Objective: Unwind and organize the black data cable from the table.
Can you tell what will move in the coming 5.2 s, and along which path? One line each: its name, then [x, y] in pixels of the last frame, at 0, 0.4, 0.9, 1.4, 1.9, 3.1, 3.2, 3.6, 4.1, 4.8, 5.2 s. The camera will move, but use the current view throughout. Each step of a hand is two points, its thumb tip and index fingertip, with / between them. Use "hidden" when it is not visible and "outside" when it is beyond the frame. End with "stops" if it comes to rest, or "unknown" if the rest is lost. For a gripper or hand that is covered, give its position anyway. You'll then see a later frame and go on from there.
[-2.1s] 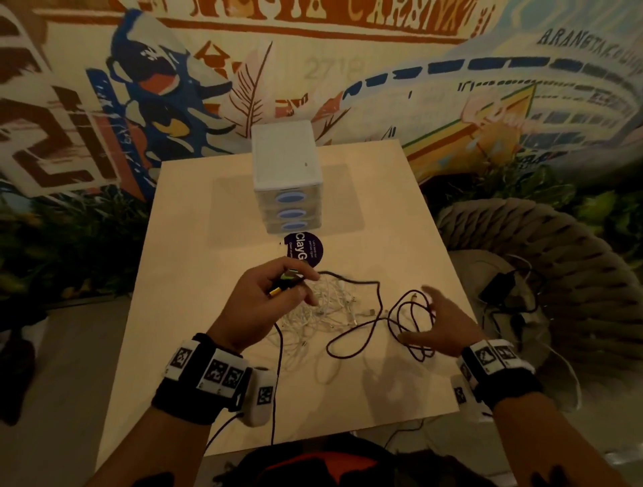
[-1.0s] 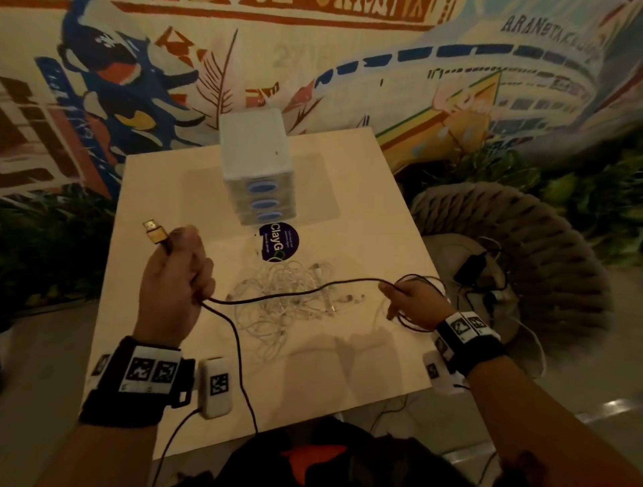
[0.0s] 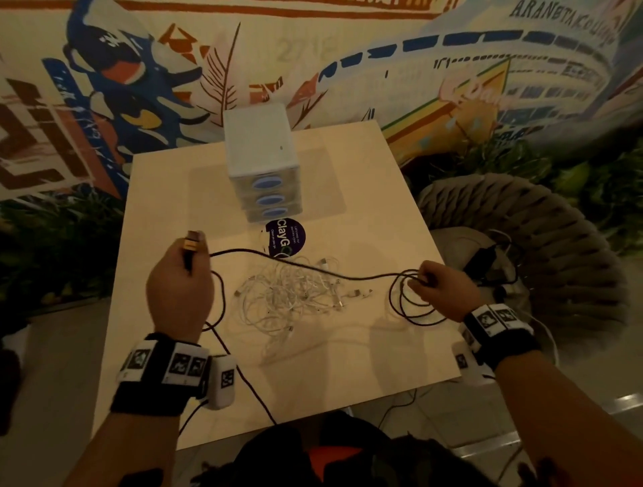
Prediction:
black data cable: [321, 271] [335, 309] [302, 278] [323, 221] [316, 295] [277, 352] [273, 363] [293, 355] [287, 360] [288, 323] [285, 364]
left hand: [199, 237]/[201, 267] [301, 255]/[301, 260] [280, 234]/[279, 260] [268, 239]/[265, 240] [339, 265]/[322, 275] [298, 330]/[282, 339] [300, 329]/[286, 339] [275, 315]/[282, 317] [227, 262]/[233, 299] [235, 250]/[254, 271] [180, 233]/[203, 256]
right hand: [408, 281]/[426, 286] [352, 272]/[375, 282] [372, 267]/[398, 279] [395, 269]/[402, 288] [336, 297]/[342, 310] [326, 381]/[331, 363] [288, 372]/[293, 359] [378, 354]/[376, 359] [398, 457]/[404, 452] [355, 288]/[352, 317] [408, 405]/[414, 420]

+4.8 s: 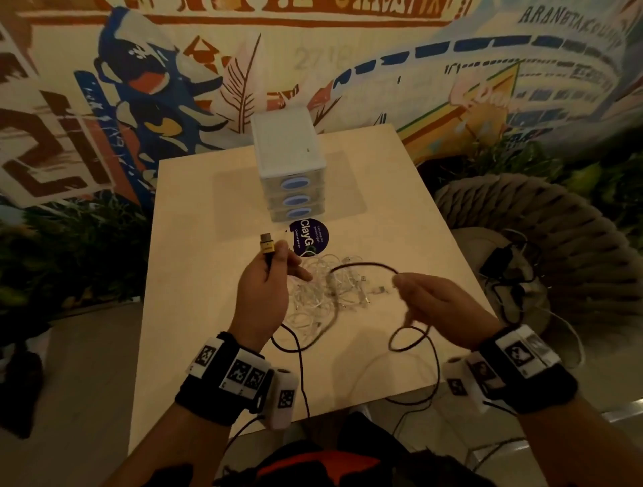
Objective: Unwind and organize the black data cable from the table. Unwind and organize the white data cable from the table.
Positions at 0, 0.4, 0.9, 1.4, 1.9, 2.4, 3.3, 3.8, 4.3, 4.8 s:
black data cable: [334, 311] [326, 353] [318, 345] [333, 321] [342, 338] [350, 351] [309, 351] [314, 355] [319, 350] [317, 349]
tangled white data cables: [327, 290] [327, 290] [327, 290] [327, 290] [327, 290] [327, 290] [327, 290] [327, 290] [327, 290] [337, 252]
left hand: [280, 242]/[296, 263] [231, 226]/[252, 248] [312, 245]/[306, 269] [322, 251]/[346, 259] [369, 290]/[374, 285] [377, 305]/[387, 321] [313, 285]/[321, 304] [317, 295]/[326, 311] [321, 291]/[332, 306] [318, 289]/[328, 303]
right hand: [399, 276]/[395, 304] [442, 395]/[447, 411] [379, 393]/[384, 384] [338, 326]/[334, 343] [366, 282]/[356, 268] [354, 289]/[341, 253] [396, 299]/[396, 286] [384, 290]/[389, 289] [367, 285]/[379, 279] [383, 268]/[381, 272]

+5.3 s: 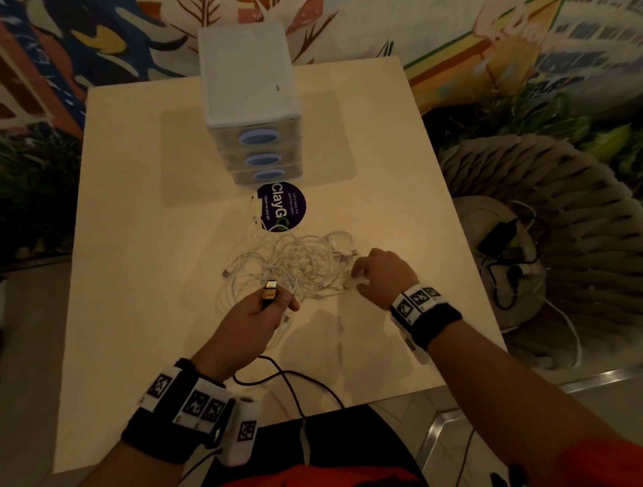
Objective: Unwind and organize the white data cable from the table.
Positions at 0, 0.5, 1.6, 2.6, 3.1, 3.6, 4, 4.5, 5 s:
black data cable: [276, 367] [279, 363] [286, 337] [273, 346] [280, 335] [273, 340] [273, 341] [275, 345] [260, 348]
tangled white data cables: [293, 265] [296, 261] [310, 266] [280, 282] [276, 266] [259, 267] [258, 273] [245, 272] [252, 296]
left hand: [283, 289]/[296, 307] [292, 279]/[305, 295] [278, 244]/[295, 257] [277, 263]/[286, 260] [299, 262]/[295, 286] [287, 275]/[295, 286] [277, 263]/[291, 261] [296, 263]/[294, 279] [250, 253]/[268, 263]
right hand: [359, 282]/[353, 275] [376, 251]/[364, 252] [328, 276]/[328, 244] [357, 241]/[345, 258] [343, 256]/[328, 262] [327, 254]/[317, 257] [318, 256]/[317, 261] [299, 262]/[314, 239] [306, 280]/[300, 261]

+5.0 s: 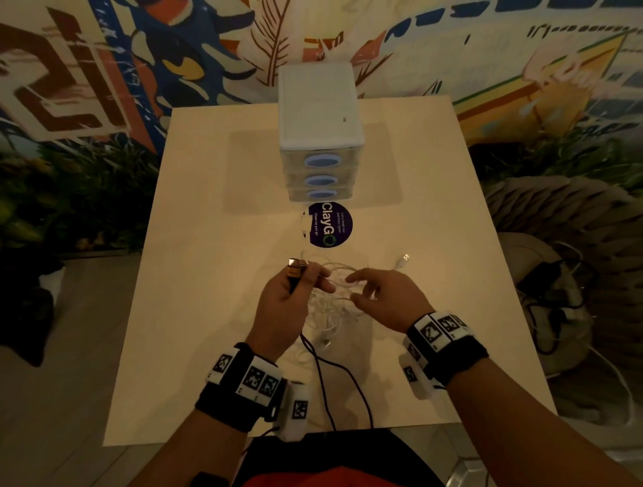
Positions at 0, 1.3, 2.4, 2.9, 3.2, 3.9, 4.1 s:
black data cable: [312, 351] [298, 365] [282, 369] [291, 382] [290, 403] [320, 382] [317, 380]
tangled white data cables: [334, 296] [341, 293] [340, 306] [345, 303] [349, 303] [365, 326] [362, 331]
left hand: [312, 262]/[325, 273] [318, 298]/[315, 285] [240, 257]/[257, 274] [287, 283]/[290, 315] [327, 376]/[341, 332] [373, 287]/[366, 316] [352, 263]/[345, 296]
right hand: [352, 295]/[347, 276] [362, 243]/[353, 252] [431, 283]/[400, 279] [465, 276]/[453, 289] [456, 275]/[428, 241] [380, 344]/[345, 354] [377, 344]/[358, 348]

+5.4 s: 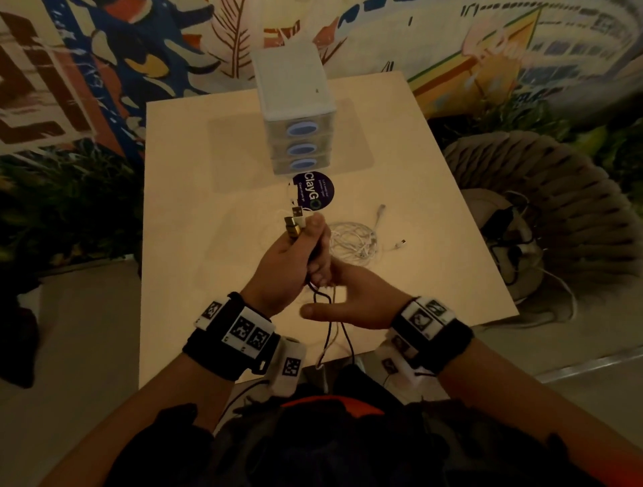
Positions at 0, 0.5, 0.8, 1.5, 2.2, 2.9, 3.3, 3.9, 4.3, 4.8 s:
black data cable: [320, 296] [299, 286] [316, 306] [291, 334] [279, 339] [303, 305] [300, 307] [292, 306] [287, 309] [284, 318]
tangled white data cables: [345, 251] [334, 245] [335, 239] [330, 245] [326, 243] [333, 241] [332, 241] [317, 239] stops
left hand: [317, 215]/[324, 246] [302, 245]/[314, 234] [308, 251]/[318, 276] [290, 281]/[302, 290] [276, 282]/[287, 287] [312, 224]/[314, 230] [312, 241]/[314, 246] [295, 242]/[301, 248] [285, 249]/[291, 259] [292, 262]/[299, 283]
right hand: [304, 307]/[301, 274] [309, 287]/[315, 311] [317, 290]/[312, 266] [331, 281]/[330, 279] [343, 266]/[342, 264] [348, 238]/[343, 240] [342, 257]/[336, 246] [328, 245]/[327, 247] [359, 222]/[354, 228] [351, 213]/[339, 217]

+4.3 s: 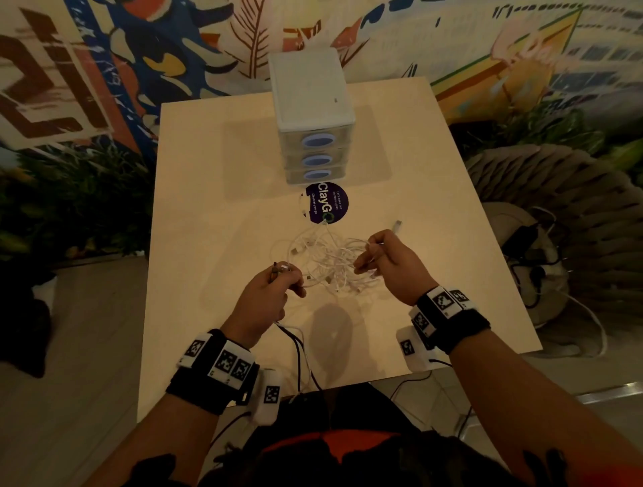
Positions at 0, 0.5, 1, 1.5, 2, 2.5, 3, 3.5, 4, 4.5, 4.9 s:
black data cable: [292, 337] [289, 346] [291, 349] [300, 361] [284, 338] [296, 327] stops
left hand: [293, 272]/[300, 283] [300, 285]/[306, 309] [314, 291]/[319, 304] [328, 317]/[341, 319] [299, 275]/[306, 277] [323, 269]/[321, 278] [313, 269]/[319, 275] [306, 289]/[318, 266] [308, 269]/[314, 260] [313, 267]/[318, 259] [313, 272]/[304, 272]
right hand: [374, 244]/[368, 251] [366, 236]/[352, 240] [369, 243]/[372, 267] [339, 250]/[337, 284] [360, 275]/[383, 270] [357, 290]/[377, 285] [358, 301]/[357, 292] [348, 294]/[347, 254] [344, 296]/[358, 276] [320, 267]/[319, 259] [331, 259]/[334, 261]

